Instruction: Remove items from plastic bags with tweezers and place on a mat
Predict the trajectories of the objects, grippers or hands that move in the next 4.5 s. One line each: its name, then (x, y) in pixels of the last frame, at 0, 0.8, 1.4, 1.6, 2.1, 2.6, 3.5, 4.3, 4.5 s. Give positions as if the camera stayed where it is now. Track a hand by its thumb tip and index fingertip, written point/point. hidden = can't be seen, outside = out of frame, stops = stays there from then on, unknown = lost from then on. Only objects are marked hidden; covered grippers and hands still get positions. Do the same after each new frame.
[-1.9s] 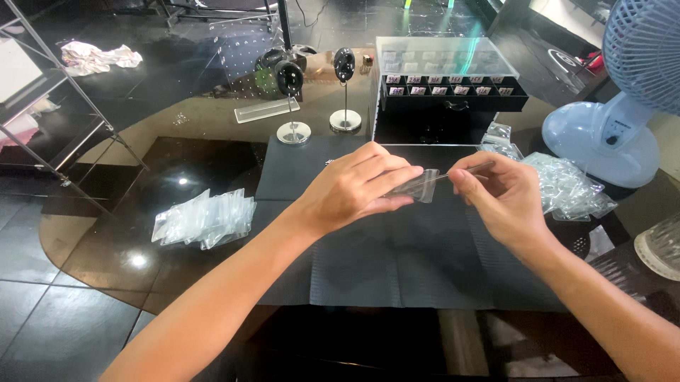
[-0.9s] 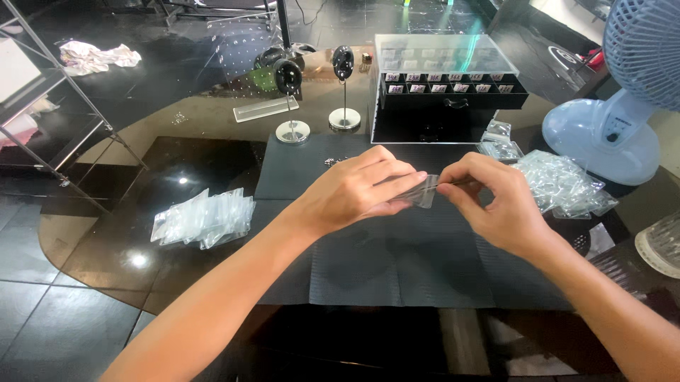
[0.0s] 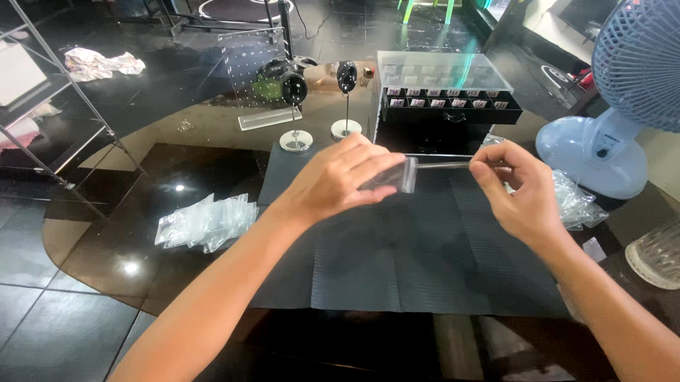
metal tweezers: (459, 164) (347, 164) (438, 224) (477, 245) (476, 250) (503, 240) stops
small clear zip bag: (391, 176) (339, 129) (345, 138) (354, 139) (177, 209) hidden hidden hidden hidden
small clear zip bag: hidden hidden hidden hidden hidden hidden (552, 196) (412, 172) (415, 185)
left hand: (395, 188)/(401, 159) (350, 141)/(348, 112) (351, 147)/(352, 120) (360, 151)/(362, 124) (182, 216)/(187, 189) (277, 200)/(288, 180) (373, 201)/(379, 202) (401, 181)/(402, 178) (411, 191)/(415, 185)
right hand: (476, 163)/(479, 171) (387, 160)/(387, 159) (482, 220)/(482, 221) (496, 252)/(493, 251) (498, 249)/(495, 240) (535, 222)/(533, 215) (541, 200)/(547, 202) (432, 188)/(436, 174) (423, 191)/(419, 186)

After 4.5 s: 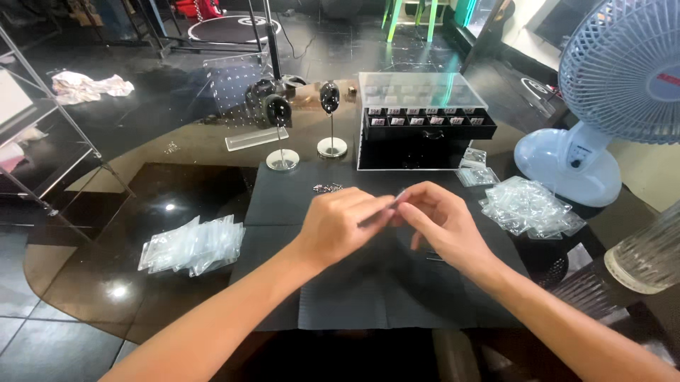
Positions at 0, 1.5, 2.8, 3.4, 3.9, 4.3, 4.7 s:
metal tweezers: (440, 258) (440, 258) (440, 258) (440, 258) (458, 259) (446, 203) (407, 204)
small clear zip bag: (391, 204) (393, 235) (399, 224) (383, 211) (383, 212) (376, 201) (378, 207)
left hand: (388, 209)/(391, 203) (398, 226)/(383, 222) (399, 234)/(407, 209) (389, 223)/(390, 196) (391, 217)/(391, 199) (385, 208)/(383, 185) (387, 213)/(388, 190)
right hand: (399, 209)/(395, 204) (396, 233)/(393, 229) (400, 224)/(395, 226) (434, 203)/(427, 199) (472, 269)/(473, 266) (469, 212)/(465, 211) (428, 210)/(421, 199)

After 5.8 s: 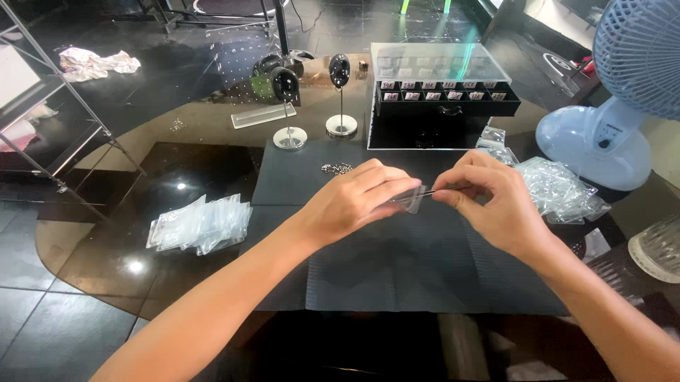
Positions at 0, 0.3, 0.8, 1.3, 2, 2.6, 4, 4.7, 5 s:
metal tweezers: (433, 192) (439, 191) (450, 170) (373, 163) (411, 204) (493, 248) (495, 239) stops
small clear zip bag: (404, 198) (404, 198) (378, 176) (327, 121) (322, 122) (315, 128) hidden hidden hidden
small clear zip bag: hidden hidden hidden hidden hidden hidden (539, 178) (432, 179) (415, 186)
left hand: (402, 207)/(414, 183) (405, 207)/(413, 183) (387, 194)/(394, 159) (341, 135)/(337, 99) (335, 136)/(329, 101) (332, 145)/(325, 111) (373, 197)/(370, 197) (428, 210)/(422, 183) (407, 186)/(411, 182)
right hand: (438, 190)/(435, 183) (436, 191)/(435, 186) (466, 167)/(467, 163) (395, 161)/(396, 158) (453, 195)/(452, 191) (519, 247)/(512, 230) (532, 194)/(535, 168) (418, 192)/(423, 186) (424, 186)/(420, 184)

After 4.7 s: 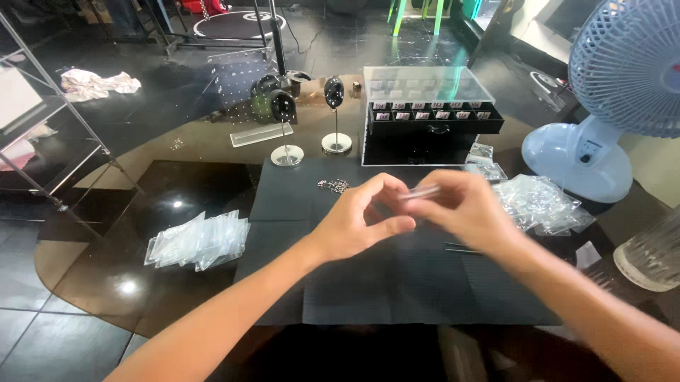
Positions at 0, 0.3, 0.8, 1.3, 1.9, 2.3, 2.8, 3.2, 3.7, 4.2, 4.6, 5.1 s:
metal tweezers: (467, 249) (467, 249) (467, 249) (467, 249) (467, 249) (467, 249) (467, 249) (479, 251) (480, 246) (431, 191) (430, 195) (417, 199)
small clear zip bag: (419, 195) (402, 201) (389, 229) (392, 232) (396, 214) (392, 213) (395, 214) (398, 212) (397, 210) (378, 195) (389, 202) (391, 206)
left hand: (414, 225)/(409, 199) (395, 202)/(398, 198) (397, 214)/(398, 203) (398, 221)/(389, 215) (408, 232)/(402, 205) (395, 228)/(405, 196) (397, 222)/(403, 197) (401, 215)/(407, 197) (400, 216)/(405, 195) (386, 205)/(386, 180) (395, 212)/(397, 188) (394, 213)/(400, 189)
right hand: (406, 207)/(410, 201) (411, 201)/(407, 200) (408, 217)/(400, 223) (399, 228)/(401, 237) (400, 226)/(397, 224) (407, 214)/(406, 213) (421, 217)/(412, 211) (496, 263)/(492, 256) (497, 250)/(498, 247) (452, 191)/(451, 195) (442, 197)/(438, 195) (429, 202)/(425, 198)

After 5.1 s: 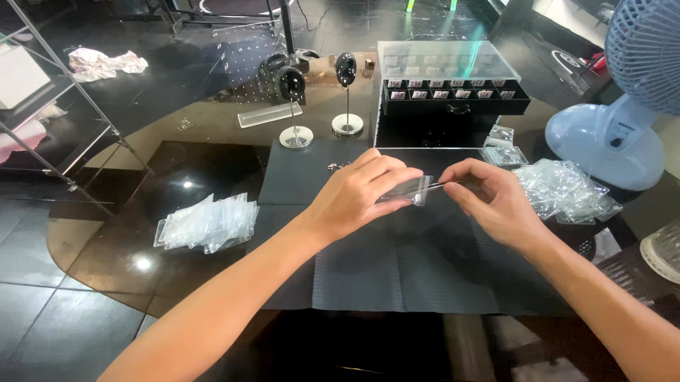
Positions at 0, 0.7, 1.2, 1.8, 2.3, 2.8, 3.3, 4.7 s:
metal tweezers: (438, 185) (436, 187) (447, 178) (381, 158) (382, 156) (520, 233) (521, 244) (564, 253)
small clear zip bag: (406, 191) (410, 192) (402, 186) (330, 120) (331, 123) (361, 141) (259, 171) hidden
left hand: (409, 198)/(416, 173) (406, 199)/(420, 176) (404, 196)/(411, 167) (339, 131)/(332, 100) (339, 135)/(336, 106) (366, 153)/(364, 127) (268, 186)/(269, 159) (427, 197)/(427, 161)
right hand: (447, 187)/(442, 183) (445, 190)/(439, 185) (457, 176)/(454, 174) (403, 154)/(400, 151) (406, 155)/(405, 151) (536, 232)/(529, 232) (544, 249)/(534, 242) (451, 179)/(439, 181)

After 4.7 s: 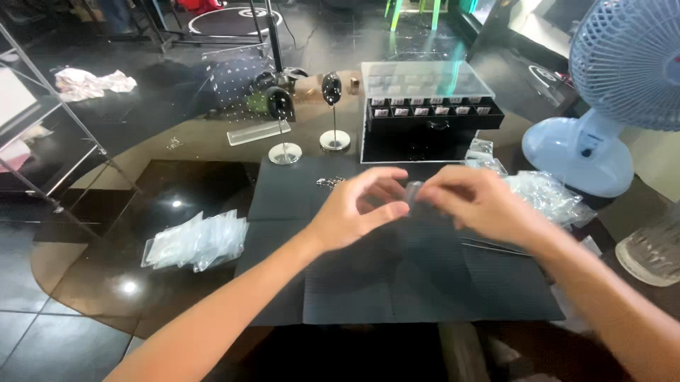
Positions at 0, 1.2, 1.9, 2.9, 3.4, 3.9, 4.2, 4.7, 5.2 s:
metal tweezers: (495, 247) (495, 247) (495, 247) (495, 247) (496, 247) (497, 247) (498, 247) (433, 190) (433, 197)
small clear zip bag: (412, 195) (403, 217) (403, 230) (392, 221) (396, 215) (391, 212) (391, 211) (384, 204) (393, 208)
left hand: (405, 210)/(405, 176) (398, 212)/(401, 207) (397, 218)/(396, 220) (403, 237)/(407, 203) (402, 226)/(408, 198) (398, 217)/(401, 196) (397, 218)/(401, 195) (391, 214)/(392, 187) (399, 219)/(404, 193)
right hand: (429, 192)/(418, 194) (408, 214)/(395, 214) (403, 231)/(399, 228) (408, 221)/(403, 221) (420, 217)/(409, 208) (517, 261)/(514, 256) (524, 256)/(523, 256) (462, 189)/(462, 189) (440, 202)/(433, 200)

